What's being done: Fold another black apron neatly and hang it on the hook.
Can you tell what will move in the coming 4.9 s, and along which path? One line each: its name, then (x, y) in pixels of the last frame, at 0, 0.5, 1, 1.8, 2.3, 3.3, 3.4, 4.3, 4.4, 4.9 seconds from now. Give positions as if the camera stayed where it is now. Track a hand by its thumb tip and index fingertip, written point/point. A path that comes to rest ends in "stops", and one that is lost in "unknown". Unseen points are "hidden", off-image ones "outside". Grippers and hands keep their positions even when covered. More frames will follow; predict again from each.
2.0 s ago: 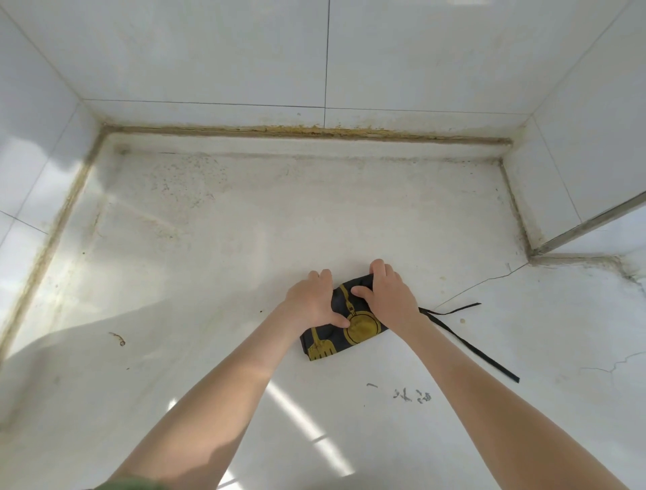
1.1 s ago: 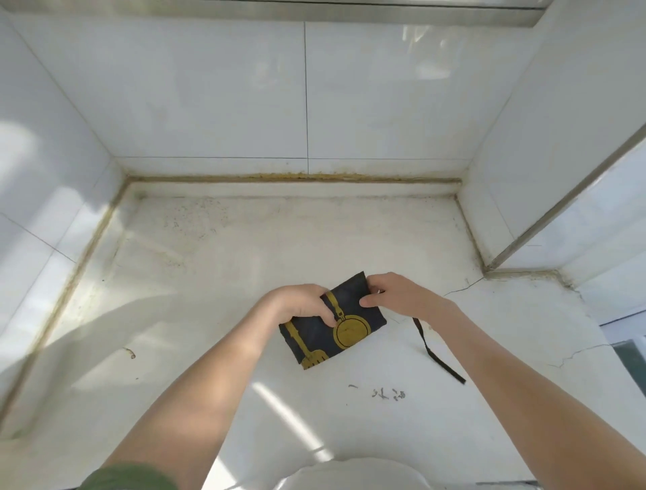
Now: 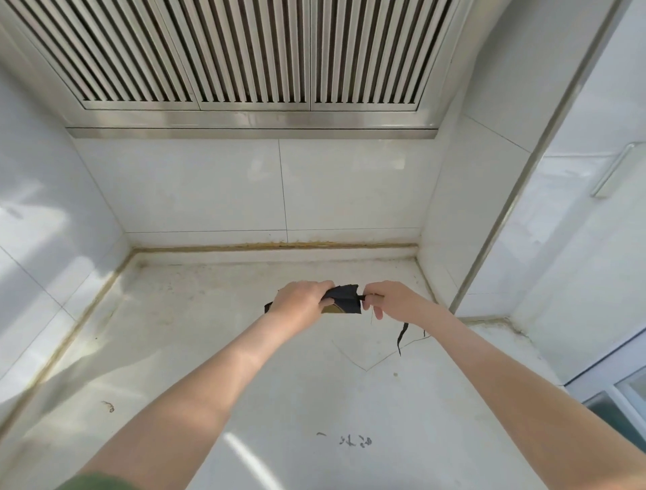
black apron with gold utensil print: (321, 301) (317, 327) (325, 358) (325, 357) (323, 344) (316, 377) (316, 378) (316, 386) (317, 385) (320, 390)
left hand: (328, 295)/(330, 294) (318, 341)/(348, 326) (325, 351)/(329, 350) (328, 342)/(329, 330) (322, 335)/(326, 332) (313, 381)/(313, 382) (310, 370)/(309, 367) (317, 384)/(300, 377) (318, 381)/(303, 380) (327, 375)/(313, 380)
right hand: (373, 297)/(367, 309) (381, 327)/(378, 335) (364, 332)/(362, 337) (337, 356)/(331, 319) (338, 350)/(350, 336) (331, 376)/(324, 379) (328, 370)/(328, 375) (327, 364)/(330, 360) (328, 363)/(331, 361) (335, 354)/(337, 358)

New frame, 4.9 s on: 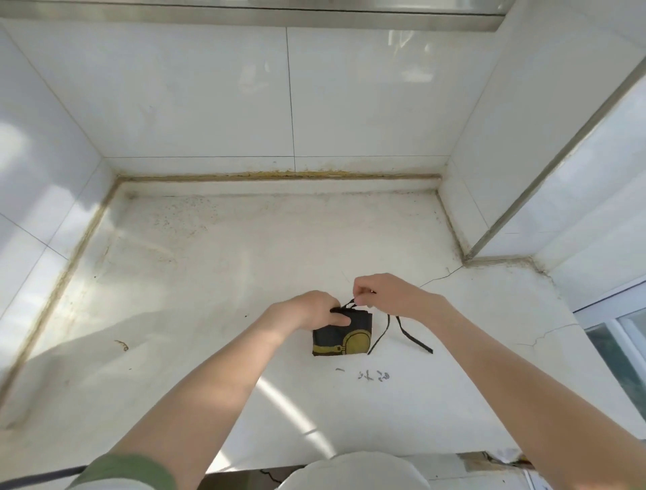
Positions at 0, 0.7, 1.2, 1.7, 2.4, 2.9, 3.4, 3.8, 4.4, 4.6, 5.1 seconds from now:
black apron with gold utensil print: (342, 332) (350, 303) (338, 272) (337, 252) (318, 302) (320, 328) stops
left hand: (349, 318)/(333, 322) (339, 286)/(354, 275) (331, 255)/(326, 265) (328, 252)/(332, 255) (308, 294)/(296, 302) (333, 319)/(344, 327) (346, 303)/(352, 314) (348, 297)/(350, 328) (330, 295)/(335, 313) stops
right hand: (358, 298)/(360, 302) (351, 276)/(346, 274) (359, 247)/(359, 257) (343, 274)/(347, 224) (353, 312)/(343, 309) (365, 319)/(366, 328) (358, 319)/(358, 332) (358, 289)/(347, 294) (340, 324)/(331, 312) (335, 317)/(338, 321) (340, 307)/(333, 312)

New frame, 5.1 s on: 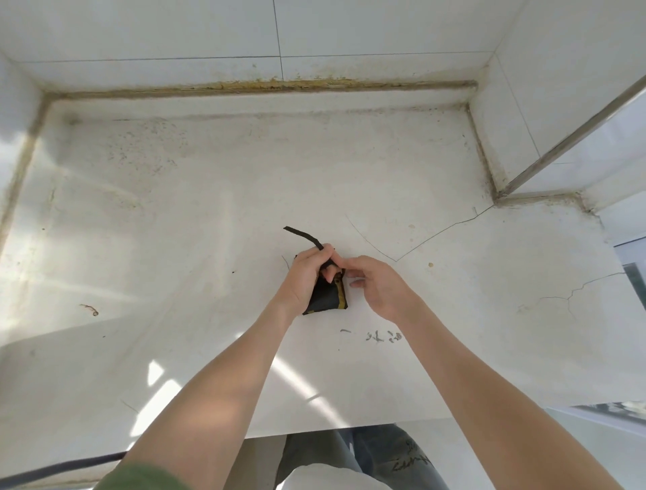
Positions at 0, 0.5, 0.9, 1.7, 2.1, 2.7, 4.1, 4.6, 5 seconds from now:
left hand: (329, 249)/(342, 268) (324, 242)/(329, 265) (297, 245)/(295, 266) (327, 244)/(331, 267) (337, 246)/(344, 263) (322, 263)/(320, 274) (322, 266)/(333, 277) (324, 261)/(328, 284) (322, 256)/(337, 270)
right hand: (345, 261)/(335, 267) (367, 248)/(368, 251) (353, 252)/(358, 250) (335, 269)/(335, 268) (328, 267)/(328, 268) (334, 262)/(331, 264) (338, 268)/(325, 262) (339, 274)/(333, 264) (337, 276)/(338, 273)

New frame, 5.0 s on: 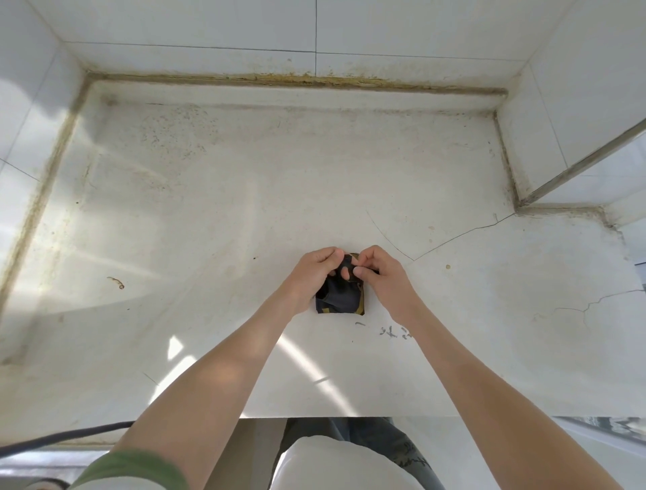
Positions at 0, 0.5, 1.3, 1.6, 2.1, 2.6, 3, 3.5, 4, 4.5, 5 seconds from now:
black apron with gold utensil print: (340, 285) (342, 288) (346, 286) (345, 287) (345, 287) (347, 273) (413, 240) outside hidden hidden hidden
left hand: (343, 250)/(357, 264) (347, 267)/(345, 264) (331, 277)/(345, 267) (334, 279)/(345, 268) (346, 258)/(338, 262) (337, 256)/(327, 254) (415, 225)/(400, 228) outside unknown
right hand: (356, 270)/(358, 267) (363, 275)/(364, 268) (358, 270)/(347, 269) (360, 271)/(346, 270) (359, 268)/(349, 274) (380, 261)/(372, 266) (435, 241)/(434, 238) outside unknown

